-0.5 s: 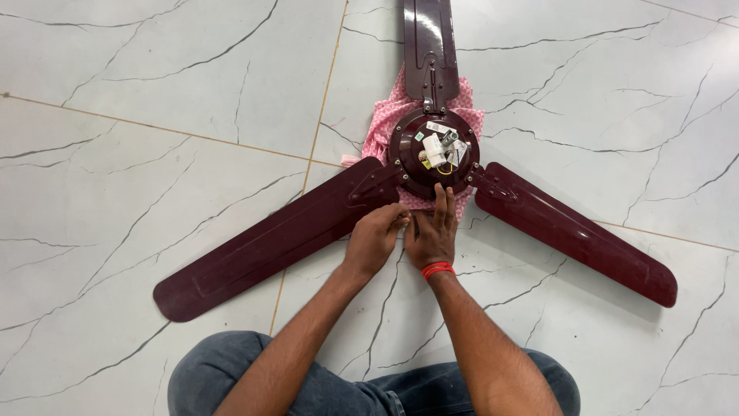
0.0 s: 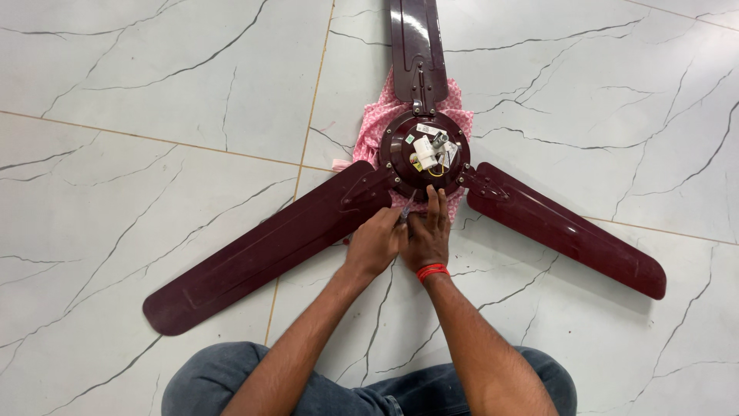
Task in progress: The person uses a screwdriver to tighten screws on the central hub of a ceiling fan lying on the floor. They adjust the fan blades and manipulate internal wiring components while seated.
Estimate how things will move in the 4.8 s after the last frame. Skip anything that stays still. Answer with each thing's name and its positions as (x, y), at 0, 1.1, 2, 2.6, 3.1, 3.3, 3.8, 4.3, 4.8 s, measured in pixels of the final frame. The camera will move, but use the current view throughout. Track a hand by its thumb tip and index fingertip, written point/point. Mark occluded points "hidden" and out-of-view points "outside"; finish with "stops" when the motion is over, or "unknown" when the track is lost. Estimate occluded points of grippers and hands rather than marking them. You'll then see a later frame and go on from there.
small screwdriver with red cap: (406, 208) (385, 180) (391, 182) hidden hidden hidden hidden hidden hidden
left hand: (402, 226)/(401, 217) (383, 184)/(384, 168) (384, 185)/(395, 159) (402, 175)/(414, 152) (403, 175)/(394, 156) (399, 179)/(406, 154) (402, 179)/(410, 160) (408, 184)/(402, 166) (409, 185)/(407, 164)

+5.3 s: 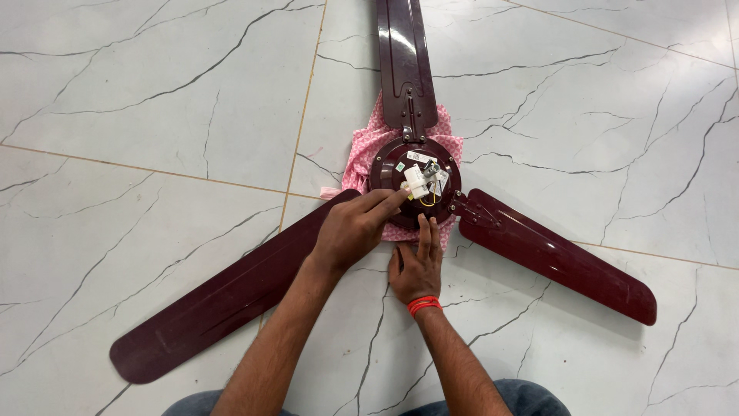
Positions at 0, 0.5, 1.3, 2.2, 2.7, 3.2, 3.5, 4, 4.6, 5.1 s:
small screwdriver with red cap: hidden hidden hidden hidden (412, 224) (458, 229) (503, 203) (489, 205) (488, 208) (482, 205)
left hand: (392, 209)/(406, 188) (397, 213)/(405, 186) (404, 217)/(408, 192) (401, 212)/(398, 193) (408, 249)/(418, 232) (443, 265)/(445, 232) (429, 277)/(435, 232) (433, 279)/(437, 236) (430, 275)/(432, 232) (432, 277)/(433, 232)
right hand: (396, 252)/(399, 243) (396, 252)/(398, 241) (397, 252)/(399, 240) (399, 252)/(401, 244) (407, 255)/(417, 246) (456, 230)/(470, 226) (500, 207)/(526, 190) (487, 209)/(512, 189) (485, 206)/(504, 192) (481, 207)/(492, 191)

